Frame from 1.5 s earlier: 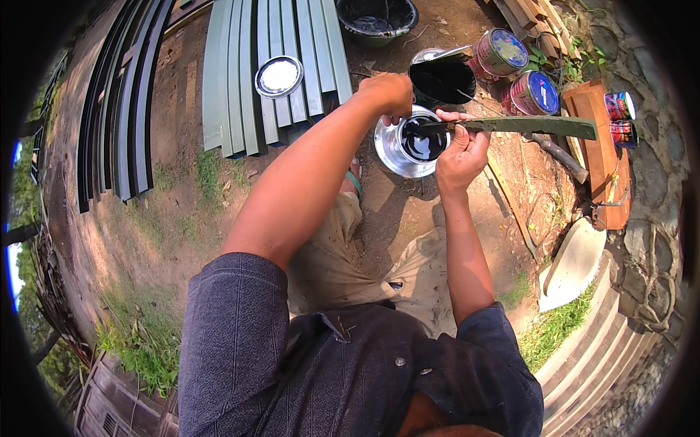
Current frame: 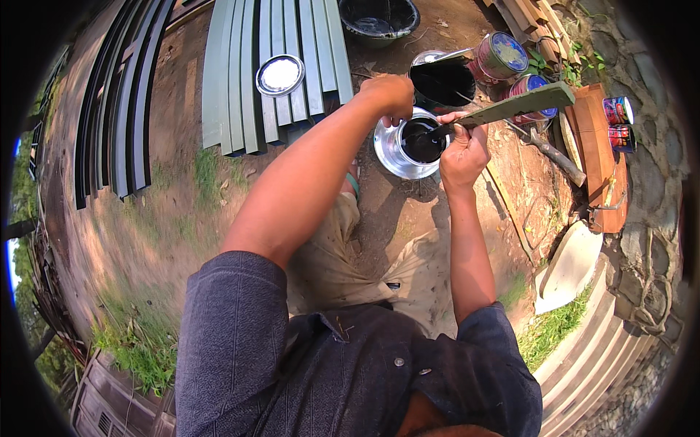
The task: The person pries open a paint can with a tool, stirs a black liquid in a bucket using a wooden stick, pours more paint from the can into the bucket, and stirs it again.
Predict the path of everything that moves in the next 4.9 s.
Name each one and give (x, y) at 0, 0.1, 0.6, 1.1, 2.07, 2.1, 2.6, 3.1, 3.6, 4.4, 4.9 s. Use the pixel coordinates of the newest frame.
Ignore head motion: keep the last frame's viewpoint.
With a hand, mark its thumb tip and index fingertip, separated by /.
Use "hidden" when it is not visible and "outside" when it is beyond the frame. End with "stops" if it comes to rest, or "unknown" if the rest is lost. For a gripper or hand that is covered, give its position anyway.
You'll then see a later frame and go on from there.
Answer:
flat green wooden stirring stick: (503, 110) (501, 107) (502, 103) (499, 101) (496, 93) (501, 96) (505, 108) (435, 99) (435, 87) (507, 115) (520, 130)
left hand: (403, 117)/(401, 119) (403, 117)/(400, 119) (402, 117)/(401, 118) (402, 116)/(400, 117) (399, 115)/(399, 118) (399, 115)/(400, 119) (400, 117)/(397, 124) (395, 116)/(390, 119) (397, 115)/(389, 119) (438, 69)/(436, 63) (404, 179)/(388, 109)
right hand: (457, 120)/(453, 117) (454, 123)/(450, 122) (450, 119)/(446, 116) (446, 116)/(440, 116) (452, 107)/(447, 104) (454, 108)/(449, 105) (463, 111)/(458, 107) (437, 126)/(437, 108) (434, 121)/(433, 108) (456, 127)/(454, 123) (465, 130)/(468, 129)

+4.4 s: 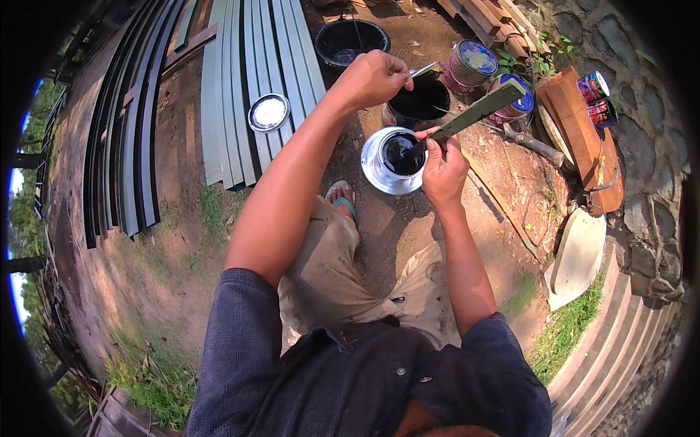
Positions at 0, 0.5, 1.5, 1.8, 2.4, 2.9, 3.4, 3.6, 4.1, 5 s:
small blue paint can: (402, 154) (401, 155) (398, 154) (396, 156) (396, 135) (388, 105) (385, 106) (386, 105) (396, 97) (403, 97)
flat green wooden stirring stick: (472, 115) (487, 126) (504, 119) (494, 111) (499, 123) (517, 109) (463, 133) stops
left hand: (404, 86)/(403, 81) (392, 195)/(368, 133) (399, 185)/(383, 133) (400, 183)/(389, 134) (406, 164)/(383, 117) (402, 134)/(365, 94) (400, 136)/(361, 95) (402, 136)/(363, 95) (399, 130)/(369, 83) (397, 128)/(378, 76)
right hand: (429, 136)/(427, 133) (438, 138)/(441, 137) (473, 119)/(475, 115) (510, 105)/(510, 99) (514, 117)/(516, 113) (486, 97)/(490, 95) (449, 131)/(460, 127) (442, 155)/(453, 150) (445, 244)/(451, 233) (445, 242)/(451, 232)

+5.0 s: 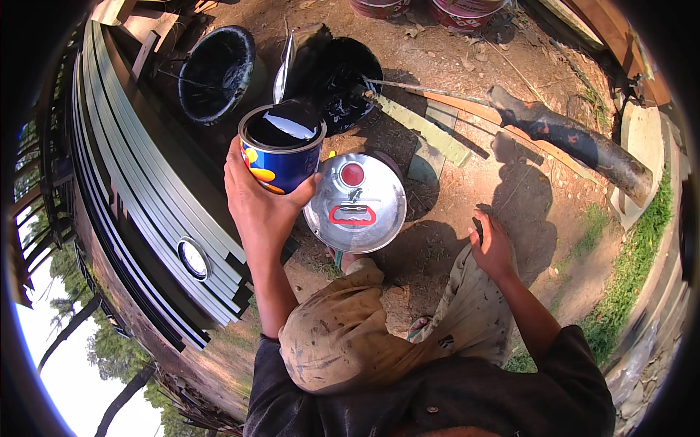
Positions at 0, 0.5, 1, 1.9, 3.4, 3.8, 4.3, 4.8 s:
small blue paint can: (282, 147) (282, 152) (276, 143) (290, 141) (284, 134) (284, 133) (293, 132) (309, 137)
left hand: (315, 177)/(241, 137) (306, 186)/(239, 138) (315, 171)/(239, 133) (323, 167)/(252, 128) (327, 163)/(257, 126) (325, 167)/(258, 126) (331, 170)/(259, 122) (341, 177)/(266, 121)

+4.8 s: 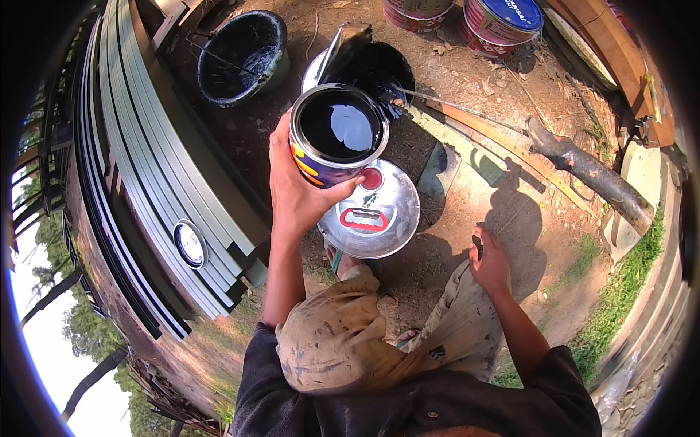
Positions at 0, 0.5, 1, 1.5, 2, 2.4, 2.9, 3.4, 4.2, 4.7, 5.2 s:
small blue paint can: (337, 133) (333, 144) (305, 133) (299, 150) (301, 154) (307, 149) (313, 144) (312, 143) (311, 142) (315, 140) (310, 143)
metal rod tool with long thick handle: (569, 155) (569, 155) (569, 155) (569, 155) (569, 155) (555, 153) (616, 233) (569, 185) (575, 168) (567, 157) (566, 167)
left hand: (362, 179)/(295, 110) (360, 185)/(293, 128) (341, 174)/(307, 128) (327, 196)/(300, 140) (335, 193)/(304, 148) (342, 182)/(305, 140) (345, 179)/(292, 137) (345, 178)/(294, 135) (344, 176)/(299, 136) (345, 178)/(310, 138) (347, 180)/(294, 139)
right hand: (475, 246)/(478, 228) (475, 247)/(478, 228) (474, 246)/(479, 228) (474, 246)/(479, 229) (502, 212)/(522, 189) (650, 206)/(633, 201) unknown

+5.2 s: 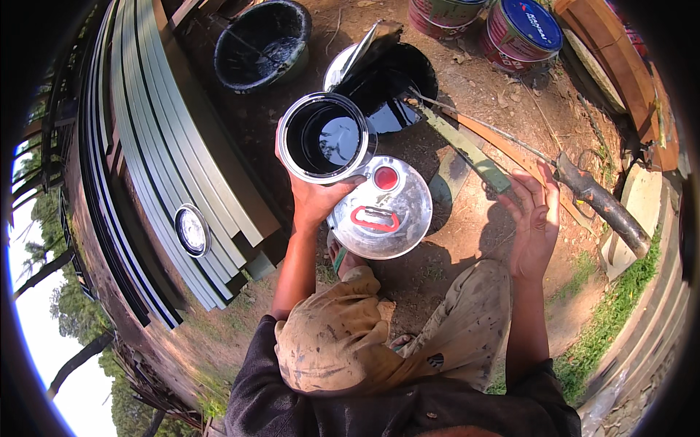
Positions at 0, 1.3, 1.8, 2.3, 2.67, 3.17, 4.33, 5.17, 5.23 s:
small blue paint can: (326, 138) (319, 183) (315, 185) (314, 187) (311, 182) (304, 170) (318, 139) (315, 147) (316, 148)
left hand: (360, 178)/(310, 132) (342, 242)/(301, 139) (331, 239)/(301, 142) (331, 233)/(309, 143) (329, 238)/(315, 150) (344, 223)/(317, 155) (360, 170)/(275, 131) (358, 176)/(274, 139) (360, 177)/(275, 137)
right hand: (543, 203)/(539, 166) (350, 246)/(346, 109) (352, 244)/(320, 119) (357, 251)/(317, 124) (352, 242)/(318, 125) (340, 225)/(322, 123) (425, 168)/(403, 130) (428, 164)/(420, 115) (429, 163)/(419, 114)

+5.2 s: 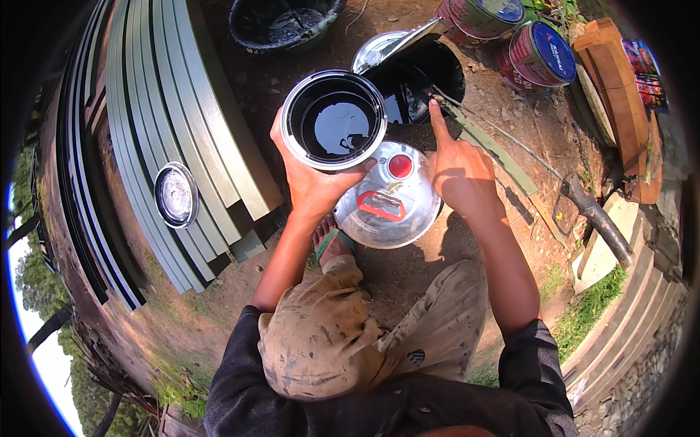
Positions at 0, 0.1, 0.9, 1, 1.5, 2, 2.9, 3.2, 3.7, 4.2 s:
small blue paint can: (334, 121) (335, 122) (310, 153) (319, 159) (314, 169) (312, 165) (343, 164) (336, 186) (322, 202) (318, 264)
left hand: (374, 160)/(289, 105) (376, 162)/(291, 103) (359, 174)/(319, 118) (370, 187)/(331, 127) (363, 195)/(322, 136) (365, 186)/(311, 124) (381, 202)/(300, 135) (358, 241)/(324, 169) (346, 252)/(290, 174) (335, 315)/(279, 214)
right hand: (438, 160)/(438, 112) (441, 160)/(439, 111) (340, 357)/(319, 305) (343, 353)/(332, 303) (348, 407)/(324, 352) (435, 345)/(362, 305) (360, 367)/(331, 316) (357, 357)/(338, 326) (375, 356)/(359, 332) (428, 267)/(426, 243)

